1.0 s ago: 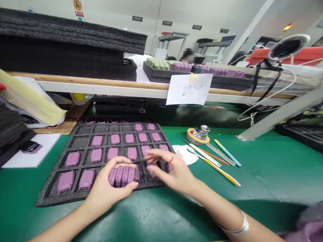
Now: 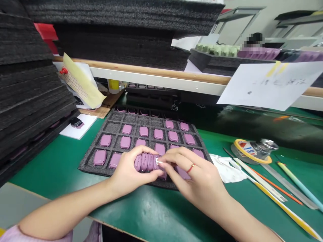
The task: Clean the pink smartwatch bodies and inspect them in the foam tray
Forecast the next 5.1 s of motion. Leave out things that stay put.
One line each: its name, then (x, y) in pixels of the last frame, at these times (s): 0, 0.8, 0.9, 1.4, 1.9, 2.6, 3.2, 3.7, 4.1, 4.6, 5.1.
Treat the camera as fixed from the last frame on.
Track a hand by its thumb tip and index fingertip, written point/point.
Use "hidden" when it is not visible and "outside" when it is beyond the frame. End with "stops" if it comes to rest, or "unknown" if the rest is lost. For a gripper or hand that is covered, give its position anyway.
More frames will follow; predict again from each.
stack of pink smartwatch bodies: (148, 163) (148, 164) (147, 163) (145, 162) (146, 164) (147, 164) (145, 165) (146, 165) (145, 163) (148, 169) (151, 172)
small white sponge: (157, 161) (159, 159) (159, 158) (189, 144) (158, 159) (163, 160) (227, 184) (266, 199) stops
white cleaning cloth: (228, 169) (228, 169) (228, 169) (228, 169) (228, 169) (228, 169) (228, 169) (189, 159) (158, 154) (189, 160) (215, 165)
left hand: (161, 171)/(156, 155) (163, 172)/(156, 157) (163, 172)/(155, 156) (163, 173)/(156, 153) (163, 173)/(157, 156) (163, 173)/(157, 156) (162, 172)/(157, 158) (164, 175)/(158, 156) (164, 174)/(155, 156) (168, 185)/(159, 159) (173, 192)/(162, 158)
right hand: (165, 163)/(161, 165) (165, 159)/(160, 163) (167, 157)/(162, 160) (184, 149)/(185, 137) (164, 159)/(160, 162) (168, 157)/(164, 158) (231, 161)/(237, 167) (194, 152)/(197, 157) (165, 154)/(158, 154) (187, 146)/(179, 145) (158, 161)/(143, 142)

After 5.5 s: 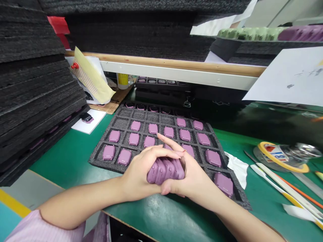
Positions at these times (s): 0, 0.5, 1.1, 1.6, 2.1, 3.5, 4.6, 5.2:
stack of pink smartwatch bodies: (166, 171) (171, 167) (163, 167) (165, 168) (165, 164) stops
left hand: (184, 195)/(180, 158) (185, 195)/(182, 150) (185, 191)/(182, 162) (181, 178)/(181, 161) (181, 178)/(180, 158) (178, 175)/(177, 159) stops
right hand: (154, 189)/(157, 134) (154, 175)/(174, 128) (153, 176)/(167, 133) (150, 162)/(145, 162) (154, 156)/(147, 159) (155, 162)/(148, 160) (156, 161)/(149, 163) (151, 156)/(148, 160)

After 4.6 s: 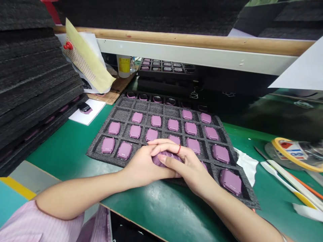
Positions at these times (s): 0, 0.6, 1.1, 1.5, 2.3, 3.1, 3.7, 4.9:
left hand: (182, 173)/(182, 157) (183, 172)/(182, 156) (188, 177)/(188, 153) (189, 178)/(187, 159) (187, 173)/(185, 151) (192, 175)/(188, 150) (193, 180)/(186, 154) (184, 173)/(177, 146)
right hand: (158, 156)/(151, 159) (153, 151)/(150, 155) (160, 156)/(154, 156) (161, 158)/(153, 154) (160, 153)/(153, 149) (149, 171)/(147, 147) (165, 138)/(155, 156) (182, 133)/(167, 130)

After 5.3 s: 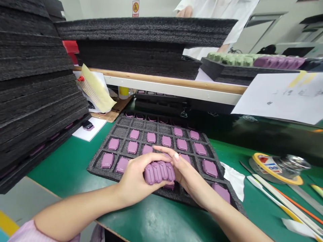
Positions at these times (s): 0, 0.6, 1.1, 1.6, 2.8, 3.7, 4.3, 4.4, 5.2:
stack of pink smartwatch bodies: (159, 173) (164, 175) (164, 175) (164, 177) (155, 167) (154, 168) (152, 168) (152, 167) (156, 168)
left hand: (171, 182)/(168, 161) (170, 192)/(165, 147) (166, 181)/(163, 147) (166, 183)/(168, 153) (160, 158)/(168, 164) (151, 156)/(171, 166) (153, 157)/(167, 163) (153, 156)/(165, 161) (159, 158)/(168, 160)
right hand: (171, 152)/(153, 148) (150, 185)/(164, 135) (151, 181)/(166, 137) (152, 185)/(162, 135) (162, 173)/(168, 173) (159, 178)/(165, 146) (182, 183)/(163, 175) (171, 178)/(163, 170) (197, 142)/(194, 150)

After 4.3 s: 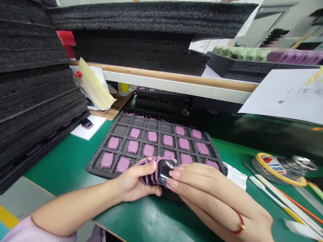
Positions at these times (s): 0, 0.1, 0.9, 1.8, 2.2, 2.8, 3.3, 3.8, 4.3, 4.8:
pink smartwatch body: (166, 171) (164, 169) (174, 171) (174, 173) (170, 171) (168, 171) (176, 126) (166, 130) stops
left hand: (157, 161)/(171, 166) (157, 159)/(169, 163) (162, 160)/(172, 162) (159, 162)/(177, 166) (159, 162)/(172, 168) (157, 155)/(172, 168) (163, 161)/(165, 161) (155, 148)/(168, 160) (154, 149)/(165, 163) (156, 151)/(171, 163)
right hand: (188, 190)/(168, 182) (175, 183)/(168, 175) (205, 145)/(201, 153) (203, 146)/(206, 142) (197, 191)/(174, 185) (160, 186)/(165, 158) (170, 130)/(172, 122) (168, 135)/(165, 130) (158, 173)/(163, 173) (159, 181)/(164, 152)

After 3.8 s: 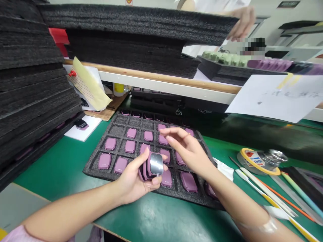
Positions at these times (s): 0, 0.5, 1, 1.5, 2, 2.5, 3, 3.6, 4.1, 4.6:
stack of pink smartwatch bodies: (151, 166) (150, 167) (153, 167) (154, 170) (154, 170) (153, 169) (153, 171) (146, 171) (146, 173) (149, 172)
pink smartwatch body: (156, 164) (154, 164) (157, 167) (158, 169) (157, 169) (157, 169) (158, 170) (159, 170) (161, 162) (147, 124)
left hand: (151, 147)/(164, 158) (151, 148)/(161, 161) (152, 149)/(167, 160) (153, 151)/(166, 164) (152, 151)/(166, 165) (152, 151)/(167, 162) (152, 152)/(168, 165) (153, 151)/(166, 170) (157, 154)/(163, 164) (156, 155)/(162, 168)
right hand: (162, 134)/(159, 130) (155, 170)/(159, 170) (157, 178)/(160, 150) (153, 183)/(155, 156) (152, 184)/(154, 156) (167, 176)/(175, 137) (185, 194)/(165, 181) (154, 182)/(158, 157) (159, 167)/(159, 147) (143, 125)/(143, 119)

